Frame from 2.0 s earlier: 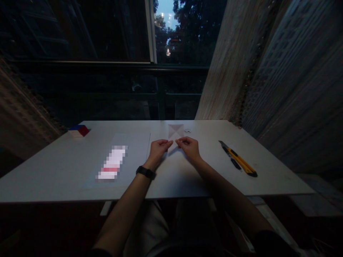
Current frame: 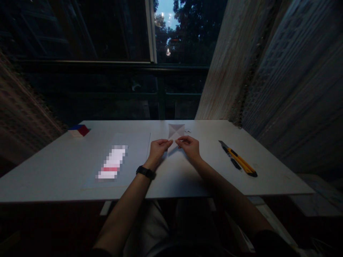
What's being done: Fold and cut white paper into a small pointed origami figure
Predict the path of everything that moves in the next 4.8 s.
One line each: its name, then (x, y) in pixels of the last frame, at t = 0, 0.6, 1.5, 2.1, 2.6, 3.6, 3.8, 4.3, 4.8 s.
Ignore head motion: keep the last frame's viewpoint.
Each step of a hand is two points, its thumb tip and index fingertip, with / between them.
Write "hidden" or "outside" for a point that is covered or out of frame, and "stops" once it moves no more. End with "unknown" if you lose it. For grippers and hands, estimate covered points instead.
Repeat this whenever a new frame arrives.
right hand: (176, 141)/(179, 141) (178, 140)/(181, 140) (179, 140)/(184, 137) (169, 147)/(171, 150) (168, 150)/(171, 150) (168, 154)/(170, 151) stops

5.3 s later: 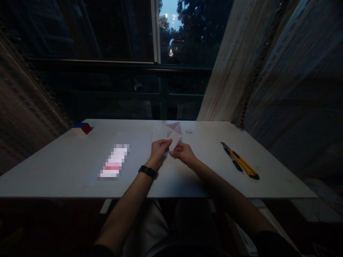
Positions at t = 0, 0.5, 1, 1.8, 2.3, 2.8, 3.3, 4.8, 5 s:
right hand: (170, 154)/(172, 150) (170, 155)/(172, 148) (170, 153)/(173, 147) (180, 140)/(183, 145) (180, 139)/(182, 145) (176, 142)/(179, 148) (173, 144)/(177, 149) (169, 147)/(170, 155) (168, 149)/(171, 154)

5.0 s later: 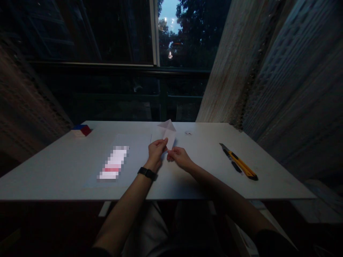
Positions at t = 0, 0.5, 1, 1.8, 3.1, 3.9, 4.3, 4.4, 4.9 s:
folded white origami paper: (169, 134) (176, 140) (177, 141) (178, 138) (186, 133) (179, 142) stops
left hand: (169, 140)/(165, 147) (176, 145)/(172, 147) (180, 153)/(176, 150) (179, 151)/(171, 146) (175, 147)/(171, 141) (179, 153)/(173, 147) (178, 154)/(173, 147) (178, 154)/(173, 147) (173, 142)/(175, 147)
right hand: (167, 151)/(171, 156) (178, 143)/(181, 150) (178, 144)/(184, 149) (180, 139)/(184, 147) (189, 135)/(191, 142) (181, 152)/(182, 140) (184, 150)/(185, 140) (184, 150)/(185, 140) (183, 142)/(184, 139)

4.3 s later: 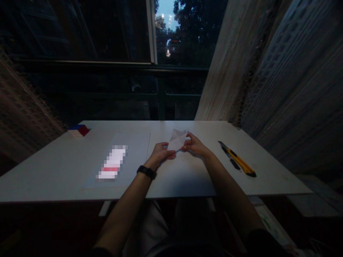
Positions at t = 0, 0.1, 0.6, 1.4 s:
left hand: (177, 152)/(172, 146) (177, 152)/(171, 146) (172, 141)/(174, 145) (174, 143)/(174, 145)
right hand: (183, 149)/(184, 139) (183, 148)/(184, 138) (182, 141)/(183, 137) (178, 147)/(179, 140)

